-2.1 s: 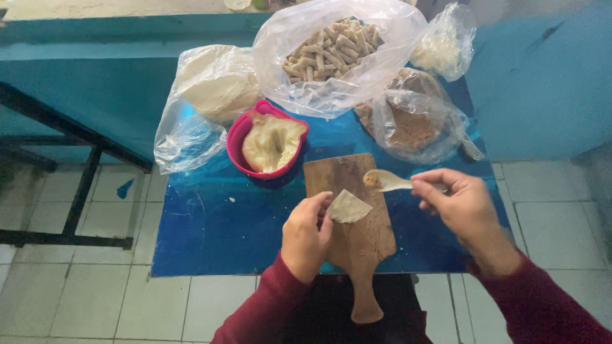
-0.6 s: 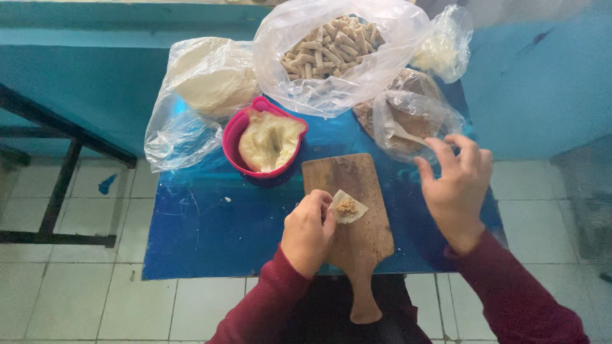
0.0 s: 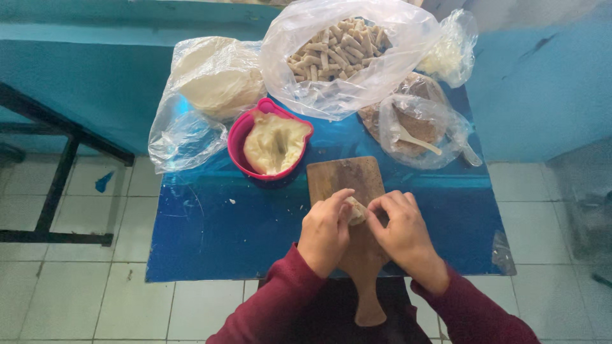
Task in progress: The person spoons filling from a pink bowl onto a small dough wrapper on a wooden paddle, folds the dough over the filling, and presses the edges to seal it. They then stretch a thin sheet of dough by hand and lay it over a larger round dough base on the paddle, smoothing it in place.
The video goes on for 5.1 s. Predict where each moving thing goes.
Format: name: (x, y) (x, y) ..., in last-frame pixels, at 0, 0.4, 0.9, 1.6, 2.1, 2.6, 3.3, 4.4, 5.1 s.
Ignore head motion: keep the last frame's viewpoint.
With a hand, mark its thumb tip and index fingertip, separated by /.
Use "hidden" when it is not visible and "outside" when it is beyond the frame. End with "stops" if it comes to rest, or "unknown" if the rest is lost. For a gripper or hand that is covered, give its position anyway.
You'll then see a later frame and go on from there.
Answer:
small dough wrapper piece: (355, 211) (352, 208) (347, 210) (352, 209) (349, 210) (346, 207) (345, 205) (345, 204) (344, 200)
left hand: (348, 208)/(351, 191) (343, 211)/(342, 195) (342, 219)/(338, 202) (347, 214)/(346, 195) (344, 216)/(348, 205) (337, 226)/(344, 212) (342, 224)/(340, 211) (333, 213)/(336, 206) (330, 203)/(338, 203)
right hand: (369, 215)/(373, 210) (366, 212)/(372, 205) (362, 219)/(361, 203) (364, 213)/(364, 190) (361, 210)/(360, 186) (363, 227)/(355, 214) (355, 215)/(355, 209) (353, 217)/(348, 206) (355, 202)/(351, 199)

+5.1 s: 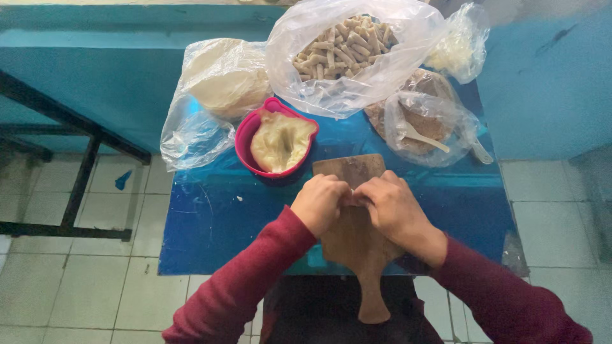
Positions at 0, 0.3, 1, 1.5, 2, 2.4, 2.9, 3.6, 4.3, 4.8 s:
small dough wrapper piece: (352, 198) (352, 197) (351, 194) (352, 193) (349, 188) (355, 138) hidden hidden hidden hidden
large plastic bag of rolled snacks: (345, 54) (345, 54) (345, 54) (345, 54) (345, 54) (355, 52) (363, 66) (367, 70) (364, 66) (360, 64)
left hand: (338, 202)/(346, 202) (341, 201)/(344, 200) (338, 198)/(342, 196) (341, 196)/(344, 195) (326, 144)/(330, 135) (313, 60)/(277, 21) (307, 67)/(301, 36) (317, 103)/(329, 74) (307, 112)/(315, 64) (299, 96)/(305, 59)
right hand: (363, 200)/(358, 198) (362, 203)/(360, 200) (360, 198)/(358, 195) (363, 198)/(359, 193) (361, 198)/(356, 186) (360, 142)/(367, 139) (354, 78)/(334, 64) (367, 66)/(354, 32) (331, 80)/(325, 70) (384, 139)/(367, 120)

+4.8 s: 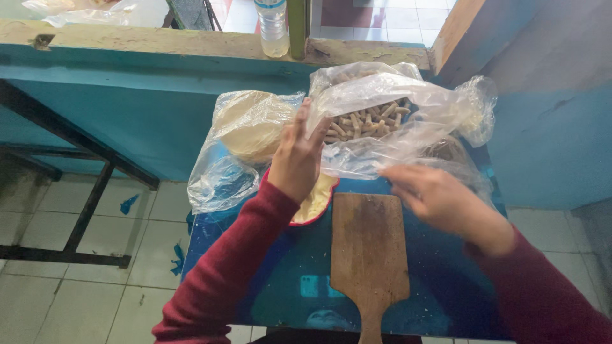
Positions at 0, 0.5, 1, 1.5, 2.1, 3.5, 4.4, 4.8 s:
clear plastic bag of dough sheets: (243, 142) (243, 142) (243, 142) (243, 142) (251, 137) (246, 141) (259, 138) (266, 125)
stack of round dough sheets: hidden hidden hidden hidden hidden (249, 131) (334, 127) (383, 232)
right hand: (398, 190)/(382, 170) (376, 229)/(371, 211) (376, 224)/(377, 212) (378, 225)/(374, 206) (377, 117)/(401, 61) (271, 123)/(260, 115) (413, 81)/(408, 91) (410, 178)/(396, 177)

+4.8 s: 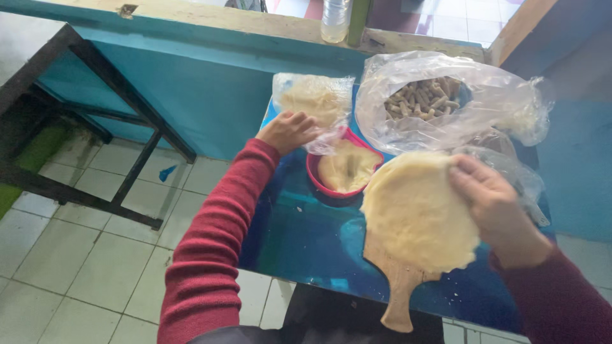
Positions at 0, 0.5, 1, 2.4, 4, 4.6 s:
large plastic bag of rolled snacks: (430, 103) (430, 103) (407, 104) (420, 110) (437, 75) (420, 111)
stack of round dough sheets: (421, 212) (406, 226) stops
left hand: (309, 136)/(325, 130) (289, 159)/(291, 148) (301, 140)/(285, 152) (382, 102)/(382, 51) (401, 77)/(396, 36) (386, 117)/(396, 99)
right hand: (450, 172)/(435, 171) (442, 145)/(486, 95) (378, 161)/(392, 144) (413, 191)/(431, 153) (490, 50)/(517, 14) (436, 154)/(437, 107)

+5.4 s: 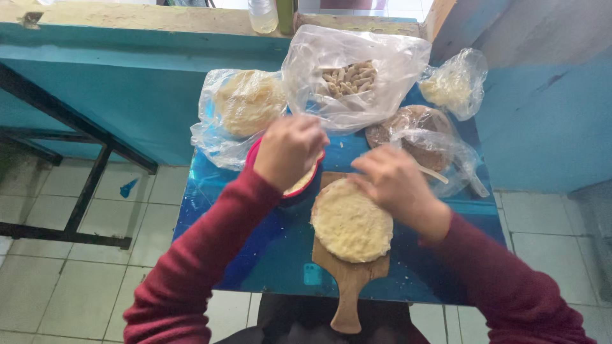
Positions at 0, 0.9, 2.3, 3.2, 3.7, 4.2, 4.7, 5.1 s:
stack of round dough sheets: (352, 222) (384, 186) (348, 206) stops
left hand: (323, 147)/(319, 145) (339, 205)/(332, 188) (327, 207)/(356, 202) (347, 226)/(360, 209) (339, 218)/(360, 205) (342, 223)/(352, 199) (349, 226)/(350, 203) (338, 217)/(348, 195)
right hand: (351, 184)/(357, 167) (397, 171)/(394, 148) (358, 219)/(347, 208) (352, 223)/(349, 214) (347, 225)/(353, 221) (348, 224)/(346, 220) (350, 220)/(350, 219) (351, 220)/(352, 218)

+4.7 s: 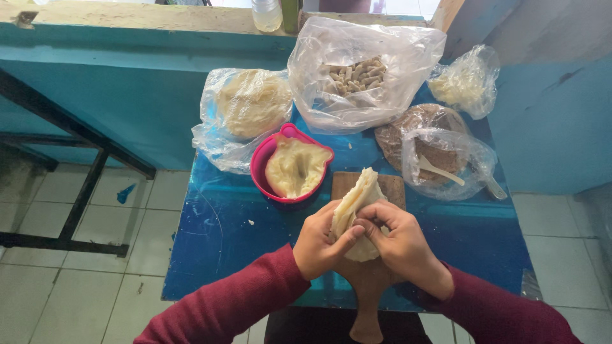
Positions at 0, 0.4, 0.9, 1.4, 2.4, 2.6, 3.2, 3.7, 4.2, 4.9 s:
stack of round dough sheets: (359, 215) (359, 214) (358, 213) (351, 217) (333, 246) (335, 269) (350, 284) (350, 285) (357, 287) (334, 288)
single thin dough sheet: hidden hidden hidden hidden (353, 259) (366, 274) (357, 268) (367, 265) (384, 271) (424, 225)
left hand: (357, 231)/(358, 207) (347, 222)/(356, 198) (341, 214)/(354, 206) (336, 221)/(347, 209) (330, 253)/(337, 233) (319, 255)/(335, 241) (345, 277)/(335, 249) (336, 255)/(332, 235) (330, 249)/(328, 234) (313, 269)/(317, 252)
right hand: (358, 225)/(358, 223) (359, 225)/(360, 222) (363, 225)/(364, 222) (361, 232)/(360, 228) (373, 243)/(359, 234) (383, 242)/(361, 244) (355, 287)/(347, 261) (366, 278)/(365, 260) (384, 263)/(374, 262) (421, 193)/(411, 198)

